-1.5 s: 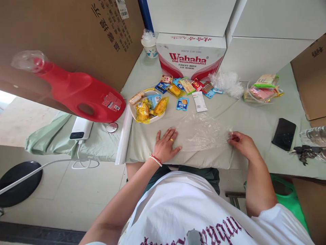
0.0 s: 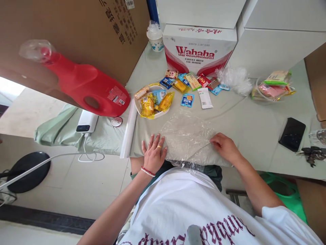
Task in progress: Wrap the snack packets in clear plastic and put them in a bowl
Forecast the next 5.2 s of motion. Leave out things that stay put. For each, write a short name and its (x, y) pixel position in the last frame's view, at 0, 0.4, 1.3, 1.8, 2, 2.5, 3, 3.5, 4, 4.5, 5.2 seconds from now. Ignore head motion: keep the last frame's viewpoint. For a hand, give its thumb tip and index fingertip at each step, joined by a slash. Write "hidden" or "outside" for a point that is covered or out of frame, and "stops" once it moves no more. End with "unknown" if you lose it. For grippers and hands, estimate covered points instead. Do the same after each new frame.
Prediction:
clear plastic sheet: (188, 140) (199, 136) (203, 134) (205, 135) (198, 135) stops
green-edged cracker packet: (193, 81) (193, 81) (193, 81) (193, 81) (193, 81) (193, 81) (196, 86) (178, 85) (214, 89) (200, 79) (193, 123)
yellow snack packet: (180, 86) (180, 86) (180, 86) (180, 86) (180, 86) (180, 86) (180, 86) (177, 88) (209, 91) (214, 93) (220, 96)
left hand: (165, 146)/(165, 137) (171, 138)/(172, 126) (180, 127)/(179, 127) (187, 131)/(189, 124) (183, 129)/(181, 118) (179, 132)/(177, 120) stops
right hand: (215, 142)/(209, 143) (188, 147)/(180, 141) (182, 137)/(184, 123) (187, 136)/(187, 125) (191, 139)/(194, 127) (198, 100)/(198, 98) (195, 95)/(201, 87) (179, 90)/(185, 82) (209, 94)/(216, 90) (199, 82)/(206, 77) (196, 127)/(191, 116)

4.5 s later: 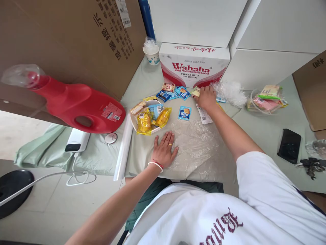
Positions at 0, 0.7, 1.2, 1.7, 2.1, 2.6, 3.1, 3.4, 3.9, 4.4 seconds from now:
clear plastic sheet: (198, 150) (198, 150) (198, 150) (198, 150) (195, 146) (197, 142) (197, 135) (193, 136) (192, 138) (202, 141)
green-edged cracker packet: (197, 93) (192, 139) (192, 140) (193, 142) (198, 140) (198, 140) (198, 140) (198, 140) (193, 137) (200, 138)
red snack packet: (202, 94) hidden hidden hidden hidden hidden (194, 144) (194, 144) (197, 145) (201, 146)
yellow snack packet: (211, 106) (217, 109) stops
right hand: (196, 96)/(202, 90) (195, 142)/(189, 131) (193, 147)/(192, 135) (193, 148)/(192, 136) (206, 170)/(201, 154) (216, 144)/(213, 143) (214, 127)/(211, 122) (197, 123)/(196, 120) (193, 146)/(186, 143) (214, 145)/(214, 139)

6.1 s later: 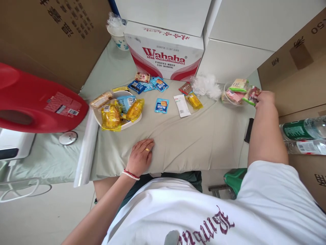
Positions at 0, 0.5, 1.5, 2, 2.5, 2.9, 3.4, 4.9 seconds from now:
clear plastic sheet: (252, 97) (243, 92) (240, 91) stops
green-edged cracker packet: (250, 100) (241, 94) (236, 93) (232, 93) stops
red snack packet: (253, 94) (245, 88) (242, 89) stops
clear plastic sheet: hidden hidden hidden hidden (207, 95) (187, 142) (173, 133) (181, 130)
bowl of wrapped snacks: (236, 95) (236, 95) (226, 86) (227, 88) stops
left hand: (150, 151)/(156, 145) (150, 151)/(156, 144) (150, 151)/(156, 144) (150, 151)/(156, 144) (148, 150)/(154, 146) (181, 146)/(177, 134) (164, 142)/(160, 141) (167, 151)/(169, 150)
right hand: (263, 88)/(259, 89) (253, 84)/(248, 87) (239, 78)/(240, 75) unknown

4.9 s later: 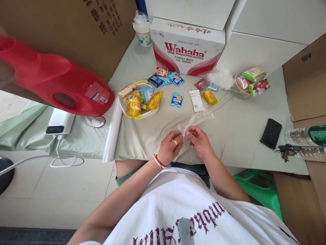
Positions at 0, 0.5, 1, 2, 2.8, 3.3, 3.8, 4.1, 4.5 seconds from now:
clear plastic sheet: (196, 122) (192, 125) (181, 132) (186, 135) (187, 134) (188, 138) stops
brown packet with red ends: (202, 84) (202, 84) (202, 84) (202, 84) (202, 84) (202, 84) (201, 84) (199, 83) (172, 72)
left hand: (182, 140)/(184, 140) (181, 135)/(177, 131) (154, 124)/(157, 130) (166, 120)/(165, 126) (171, 129)/(172, 117) (167, 138)/(168, 123) stops
right hand: (187, 131)/(188, 132) (184, 137)/(185, 139) (204, 140)/(204, 138) (205, 123)/(205, 126) (187, 156)/(181, 144) (211, 111)/(214, 103) (205, 93)/(198, 87) (201, 89)/(197, 84) (173, 78)/(174, 70)

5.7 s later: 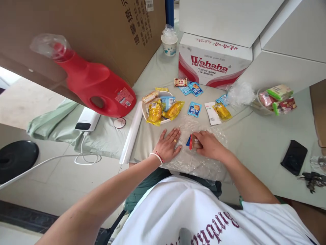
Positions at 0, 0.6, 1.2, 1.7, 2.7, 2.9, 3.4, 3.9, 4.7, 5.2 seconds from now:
clear plastic sheet: (200, 151) (200, 151) (197, 148) (198, 149) (199, 141) (197, 143) (194, 146) (194, 147) (199, 147) (191, 140)
brown packet with red ends: (195, 142) (194, 145) (200, 147) (200, 147) (202, 146) (201, 145) (195, 147) (195, 146) (196, 142) (190, 140)
left hand: (181, 146)/(183, 131) (181, 146)/(182, 131) (170, 153)/(180, 148) (173, 168)/(178, 164) (194, 155)/(201, 148) (194, 152)/(198, 148) (166, 133)/(171, 133) (175, 149)/(175, 147) (196, 152)/(202, 141) (195, 158)/(202, 147)
right hand: (199, 147)/(193, 134) (195, 150)/(194, 138) (209, 180)/(206, 165) (221, 166)/(215, 164) (201, 129)/(198, 126) (201, 141)/(195, 139) (201, 155)/(190, 150) (200, 153)/(190, 150) (211, 153)/(211, 149) (195, 135)/(193, 136)

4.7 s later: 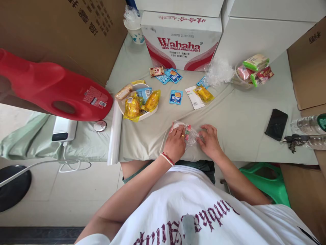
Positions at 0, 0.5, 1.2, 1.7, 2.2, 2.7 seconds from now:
clear plastic sheet: (186, 133) (178, 129) (189, 119) (288, 49) (262, 64) (266, 63)
brown packet with red ends: (182, 129) (176, 128) (188, 115) (282, 60) (259, 72) (264, 70)
dark blue snack packet: hidden hidden (188, 121) (288, 46) (262, 63) (266, 62)
left hand: (184, 139)/(188, 127) (183, 145)/(188, 133) (160, 140)/(163, 136) stops
right hand: (198, 137)/(198, 133) (179, 123)/(178, 124) (193, 120)/(189, 114) (295, 45)/(286, 39) (281, 51)/(274, 57) (296, 50)/(291, 49)

